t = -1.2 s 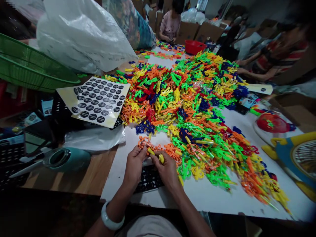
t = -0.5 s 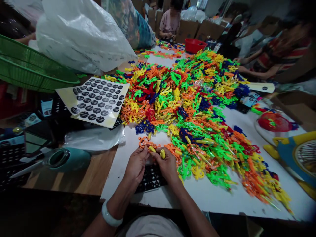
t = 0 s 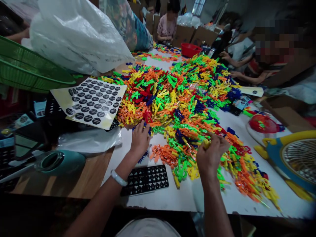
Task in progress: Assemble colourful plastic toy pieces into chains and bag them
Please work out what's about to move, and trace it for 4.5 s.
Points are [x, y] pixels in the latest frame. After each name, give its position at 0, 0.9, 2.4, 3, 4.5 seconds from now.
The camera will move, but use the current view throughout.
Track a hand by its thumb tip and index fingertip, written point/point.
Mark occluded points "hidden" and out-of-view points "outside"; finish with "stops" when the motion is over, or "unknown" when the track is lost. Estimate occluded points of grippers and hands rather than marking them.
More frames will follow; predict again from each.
dark blue plastic toy figure: [146, 136] [147, 148] hidden hidden hidden
orange plastic toy figure: hidden hidden [146, 144] [155, 154] [138, 144]
left hand: [149, 136]/[150, 126] [147, 149]/[148, 148] [145, 138]/[146, 139] [150, 155]/[154, 153] [139, 140]/[139, 140]
right hand: [202, 142]/[207, 132] [152, 156]/[152, 155] [160, 150]/[157, 144] [159, 158]/[157, 153] [146, 153]/[147, 157]

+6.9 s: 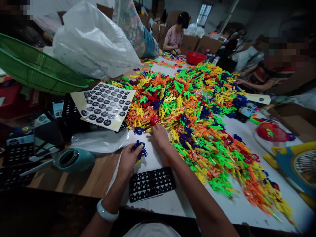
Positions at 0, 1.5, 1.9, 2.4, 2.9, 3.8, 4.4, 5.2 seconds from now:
green plastic toy figure: hidden [167, 136] [161, 134] [158, 148] [157, 150] [159, 152] [206, 137] hidden
left hand: [144, 144]/[141, 144] [169, 141]/[165, 134] [159, 137]/[159, 136] [158, 150]/[158, 149] [158, 151]/[157, 151] [160, 153]/[159, 155] [154, 137]/[154, 134] [135, 164]/[133, 165]
right hand: [154, 131]/[152, 131] [202, 144]/[201, 141] [173, 149]/[171, 145] [164, 153]/[162, 151] [165, 154]/[161, 151] [165, 153]/[168, 156] [209, 144]/[214, 137] [150, 158]/[151, 158]

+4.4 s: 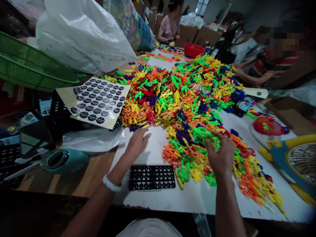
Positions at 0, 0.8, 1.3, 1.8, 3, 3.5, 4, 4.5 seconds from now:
bunch of yellow plastic sticks: hidden [134, 159] [154, 142] [142, 138] [156, 144] [159, 149] [162, 154] [159, 160]
yellow plastic toy figure: hidden hidden hidden hidden [145, 144] [147, 153] [143, 148] [146, 150]
left hand: [149, 135]/[150, 132] [130, 163]/[129, 164] [146, 146]/[148, 145] [136, 132]/[137, 132] [143, 146]/[142, 144] [148, 150]/[151, 154] [147, 146]/[145, 143] [150, 148]/[147, 145]
right hand: [206, 140]/[211, 134] [146, 156]/[147, 156] [150, 142]/[152, 144] [147, 140]/[144, 138] [151, 145]/[152, 143] [153, 153]/[152, 148] [157, 155]/[157, 154] [155, 160]/[155, 162]

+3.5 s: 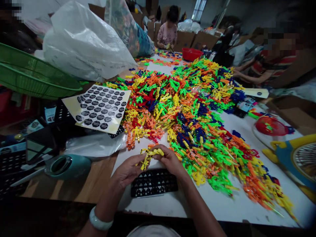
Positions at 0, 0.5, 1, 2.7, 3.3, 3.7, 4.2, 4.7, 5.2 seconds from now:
bunch of yellow plastic sticks: [159, 152] [163, 157] [160, 164] [155, 164] [159, 165] [161, 164] [206, 156] [158, 158] [156, 160]
yellow plastic toy figure: [147, 157] [144, 151] [146, 154] hidden hidden hidden hidden hidden hidden
orange plastic toy figure: hidden [156, 148] [156, 148] [143, 154] [147, 154] [149, 155] [195, 144] hidden hidden
orange plastic toy figure: [130, 140] [130, 140] [130, 140] [130, 140] [130, 140] [130, 140] [138, 147] [147, 154] [153, 159]
left hand: [148, 153]/[151, 158] [147, 150]/[146, 147] [150, 151]/[147, 148] [147, 153]/[146, 149] [149, 153]/[148, 152] [151, 157]/[150, 156] [144, 142]/[135, 136] [148, 154]/[149, 153] [152, 162]/[155, 163]
right hand: [154, 156]/[152, 152] [157, 158]/[158, 157] [155, 163]/[156, 165] [155, 165]/[150, 162] [155, 164]/[153, 168] [157, 160]/[152, 171] [199, 151]/[201, 146] [158, 162]/[156, 157] [157, 164]/[157, 163]

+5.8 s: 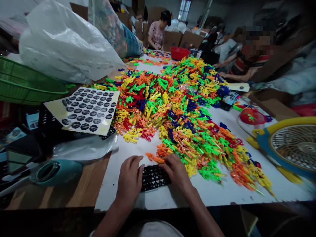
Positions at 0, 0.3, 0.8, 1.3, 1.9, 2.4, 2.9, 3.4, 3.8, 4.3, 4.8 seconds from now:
black perforated plastic rack: [154, 177] [147, 177] [145, 176] [149, 186] [149, 188] [150, 181] [149, 184] stops
orange plastic toy figure: [155, 158] [160, 150] [160, 153] [141, 150] [135, 154] [135, 154] [135, 154] [132, 156] stops
left hand: [143, 166]/[145, 159] [150, 185]/[149, 170] [142, 173]/[143, 164] [145, 179]/[148, 169] [144, 179]/[147, 171] [145, 178]/[147, 170] [142, 156]/[133, 142] [132, 162]/[136, 159] [132, 142]/[135, 138] [126, 137]/[129, 138] [127, 135]/[130, 137]
right hand: [161, 165]/[161, 164] [165, 157]/[166, 157] [167, 160]/[165, 159] [135, 158]/[137, 150] [137, 160]/[137, 153] [174, 161]/[171, 161] [171, 153]/[171, 153] [175, 178]/[176, 180] [156, 154]/[158, 150] [145, 144]/[144, 140] [138, 140]/[137, 137]

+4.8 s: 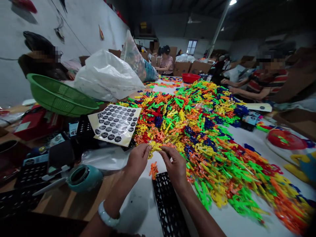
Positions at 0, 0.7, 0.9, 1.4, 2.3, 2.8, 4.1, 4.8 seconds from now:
black perforated plastic rack: [169, 205] [169, 205] [169, 205] [171, 207] [176, 210] [181, 207] [188, 208] [188, 208]
orange plastic toy figure: [154, 170] [154, 170] [154, 170] [162, 167] [161, 177] [156, 180] [159, 180] hidden
yellow plastic toy figure: [155, 147] [160, 149] [162, 155] [180, 164] [170, 173] [166, 175] [166, 175] hidden
orange plastic toy figure: hidden hidden hidden hidden hidden hidden [194, 165] [171, 187]
left hand: [150, 146]/[152, 149] [157, 148]/[155, 154] [163, 149]/[158, 157] [161, 179]/[163, 169] [158, 184]/[160, 184] [157, 186]/[156, 187] [162, 176]/[159, 158] [177, 168]/[177, 163]
right hand: [161, 152]/[159, 149] [166, 152]/[162, 148] [167, 158]/[164, 155] [169, 169]/[168, 168] [167, 179]/[167, 177] [195, 179]/[193, 179] [201, 170]/[202, 169] [162, 194]/[163, 190]

